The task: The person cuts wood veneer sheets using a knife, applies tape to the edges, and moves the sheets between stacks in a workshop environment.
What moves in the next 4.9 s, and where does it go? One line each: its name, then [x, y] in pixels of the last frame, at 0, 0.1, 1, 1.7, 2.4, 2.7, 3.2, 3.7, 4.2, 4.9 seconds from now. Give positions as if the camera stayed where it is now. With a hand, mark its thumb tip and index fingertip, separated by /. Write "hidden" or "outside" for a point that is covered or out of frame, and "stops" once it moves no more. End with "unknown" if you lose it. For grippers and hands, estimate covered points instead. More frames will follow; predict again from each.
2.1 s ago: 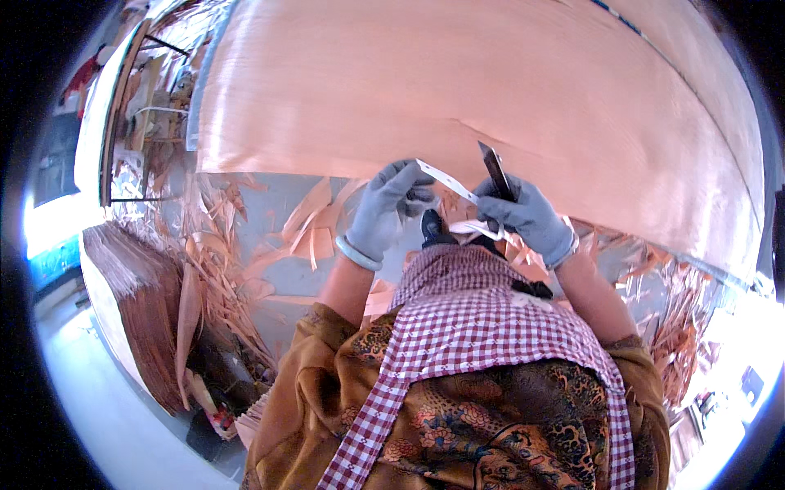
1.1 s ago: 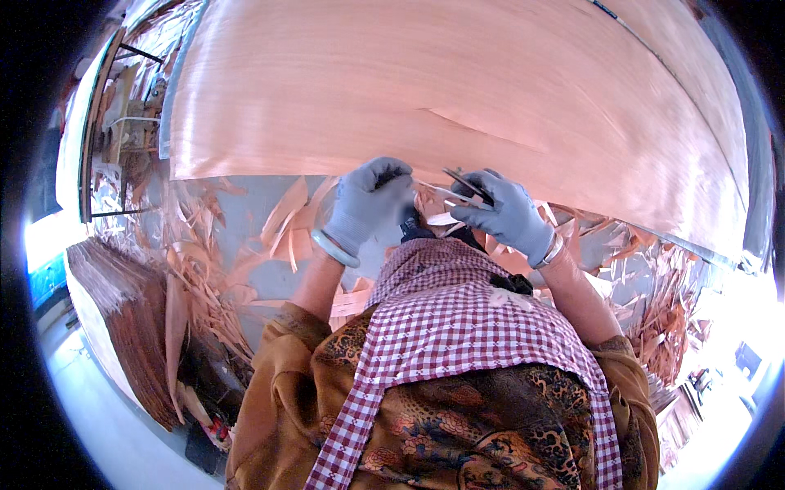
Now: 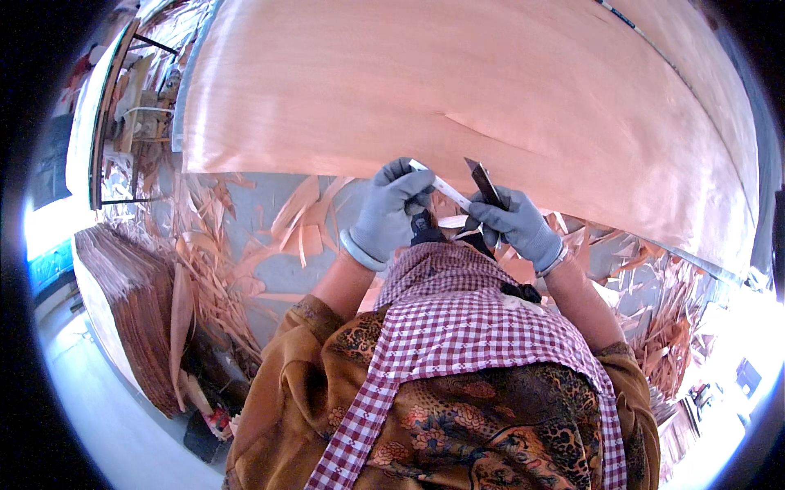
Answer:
black utility knife: [483, 184] [484, 181] [482, 134] [594, 157] [572, 163] [536, 159] [560, 216] [661, 224] [679, 179] [681, 200]
long white tape strip: [446, 189] [446, 186] [471, 144] [573, 157] [558, 159] [554, 183] [547, 218] [651, 220] [668, 175] [673, 194]
large cracked veneer sheet: [454, 92] [454, 92] [454, 92] [454, 92] [454, 92] [454, 92] [454, 92] [608, 70] [562, 44] [558, 42]
left hand: [423, 174]/[424, 176] [417, 168]/[418, 170] [446, 158]/[460, 130] [550, 174]/[565, 151] [526, 162]/[545, 140] [498, 170]/[511, 142] [482, 202]/[507, 160] [483, 76]/[472, 70] [396, 94]/[378, 78] [362, 66]/[358, 75]
right hand: [474, 208]/[469, 212] [475, 205]/[471, 210] [481, 157]/[489, 162] [579, 171]/[581, 170] [563, 182]/[558, 180] [526, 168]/[534, 173] [549, 231]/[544, 231] [649, 236]/[642, 230] [670, 183]/[662, 178] [672, 199]/[668, 197]

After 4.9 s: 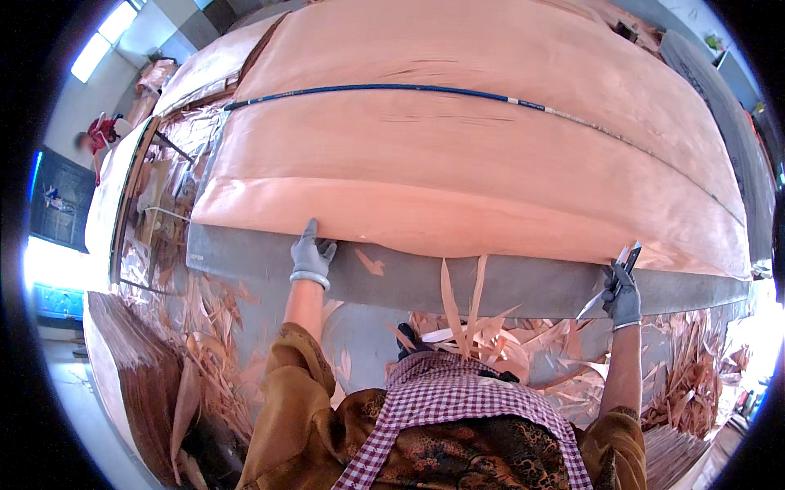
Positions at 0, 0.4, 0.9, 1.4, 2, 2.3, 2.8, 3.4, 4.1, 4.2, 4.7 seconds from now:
black utility knife: [629, 261] [640, 251] [627, 295] [593, 384] [605, 331] [585, 312] [521, 310] [543, 464] [404, 471] [406, 473] [477, 393]
long white tape strip: [619, 260] [630, 249] [615, 292] [530, 395] [590, 332] [572, 316] [504, 317] [520, 434] [426, 459] [423, 456] [429, 448]
large cracked veneer sheet: [460, 165] [465, 154] [456, 182] [442, 229] [441, 194] stops
long blue and silver pole: [512, 100] [512, 100] [512, 100] [512, 100] [488, 226] [495, 225] [445, 137] stops
left hand: [313, 220]/[314, 226] [300, 204]/[296, 204] [287, 265]/[283, 259] [270, 338]/[264, 331] [335, 216]/[339, 197] [336, 199]/[337, 193] [353, 211]/[358, 181] [415, 296]/[427, 284] [562, 307]/[577, 298] [577, 304]/[594, 292] [578, 293]/[602, 281]
right hand: [619, 264]/[615, 265] [628, 253]/[625, 259] [611, 300]/[607, 302] [580, 391]/[579, 388] [594, 345]/[592, 340] [577, 329]/[576, 325] [508, 323]/[508, 319] [522, 469]/[527, 459] [385, 473]/[403, 464] [391, 475]/[407, 463] [469, 397]/[464, 396]

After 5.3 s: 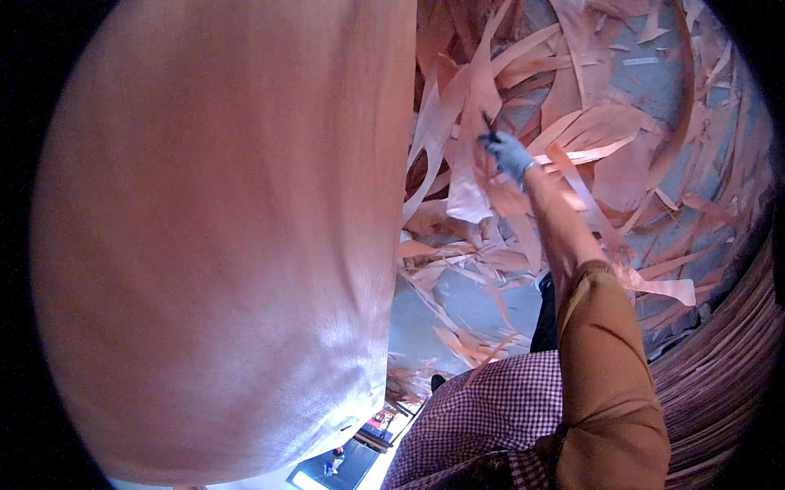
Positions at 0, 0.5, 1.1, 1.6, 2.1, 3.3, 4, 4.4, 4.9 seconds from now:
black utility knife: [491, 129] [605, 221] hidden hidden hidden hidden hidden hidden hidden
narrow veneer offcut: [475, 141] [615, 331] hidden outside [279, 479] outside hidden hidden hidden
left hand: [133, 410]/[98, 339] [143, 416]/[89, 347] [149, 393]/[80, 353] outside [292, 478]/[291, 471] [240, 436]/[244, 428] unknown
right hand: [474, 154]/[467, 150] [577, 246]/[579, 233] unknown

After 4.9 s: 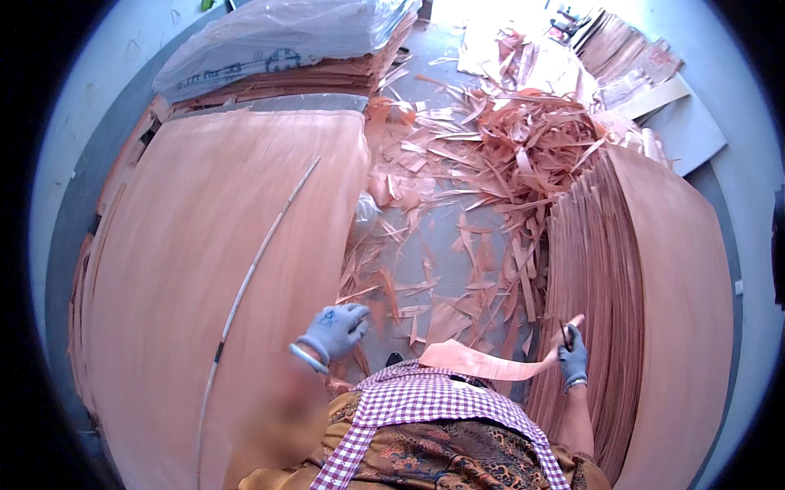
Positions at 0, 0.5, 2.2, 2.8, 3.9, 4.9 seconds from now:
black utility knife: [567, 337] [531, 193] [404, 132] [395, 134] [383, 21] [452, 52]
narrow veneer offcut: [488, 364] [522, 250] [384, 138] [381, 130] hidden hidden
wide veneer sheet: hidden hidden [345, 168] [340, 154] [405, 67] [367, 39]
left hand: [366, 325]/[366, 313] [404, 201]/[400, 196] [297, 138]/[281, 145] [299, 132]/[283, 139] [344, 89]/[330, 89] outside
right hand: [562, 348]/[571, 326] [538, 199]/[533, 185] [405, 135]/[406, 137] [401, 132]/[399, 133] [391, 23]/[388, 24] [460, 57]/[457, 58]

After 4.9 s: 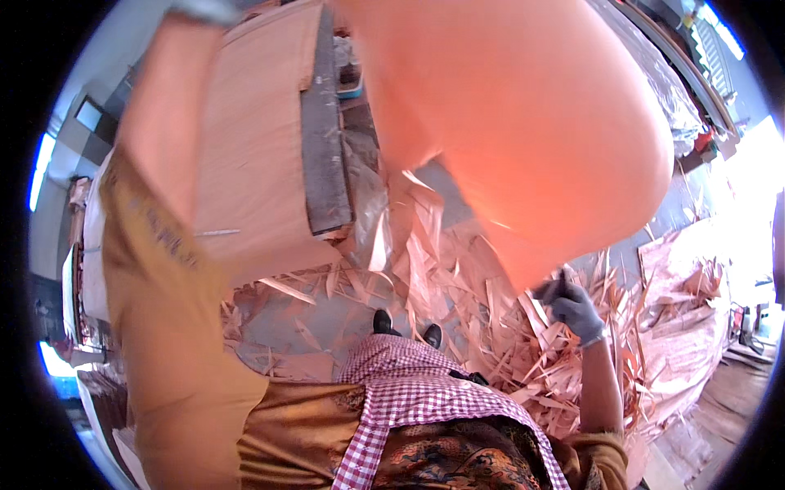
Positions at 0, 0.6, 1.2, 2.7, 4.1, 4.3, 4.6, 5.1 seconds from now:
black utility knife: [561, 284] [325, 248] [182, 303] [134, 318] [107, 219] [90, 244] [83, 243] [72, 241]
long blue and silver pole: [211, 233] [211, 233] [211, 233] [211, 233] [121, 210] [111, 193] stops
narrow veneer offcut: hidden [291, 214] [200, 327] [129, 311] hidden hidden hidden hidden
wide veneer sheet: [527, 122] [188, 293] [142, 374] [128, 418] hidden [87, 301] [97, 285] [115, 256]
right hand: [556, 304]/[551, 300] [327, 269]/[326, 242] [187, 317]/[183, 314] [135, 319]/[134, 319] [107, 222]/[107, 218] [90, 252]/[93, 249] [89, 307]/[90, 305] [76, 249]/[78, 245]

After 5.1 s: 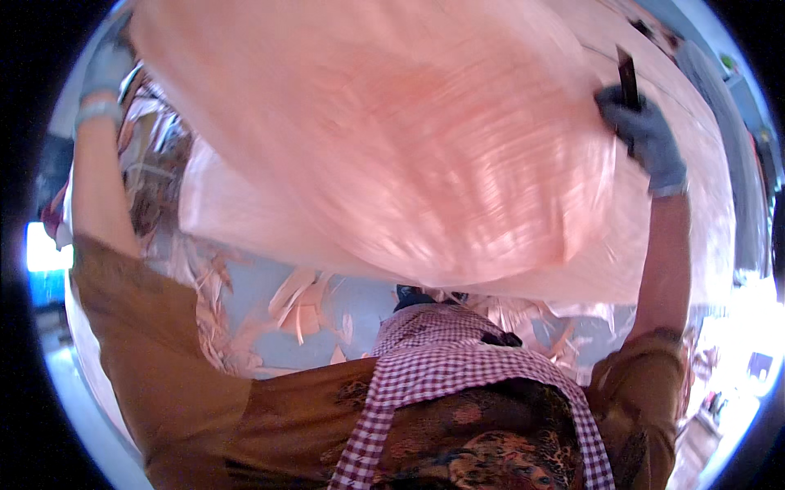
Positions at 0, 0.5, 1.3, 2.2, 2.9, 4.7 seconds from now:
black utility knife: [628, 83] [562, 175] [544, 304] [687, 201] [575, 221] [518, 194]
wide veneer sheet: [405, 129] [454, 136] [429, 141] [442, 134] [449, 121] [383, 144]
left hand: [150, 38]/[160, 23] [292, 155]/[297, 155] [336, 170]/[342, 172] [172, 101]/[177, 84] [292, 179]/[295, 188] [316, 178]/[307, 161]
right hand: [605, 109]/[597, 99] [570, 189]/[563, 176] [541, 303]/[550, 277] [674, 203]/[674, 199] [573, 224]/[576, 197] [525, 219]/[524, 212]

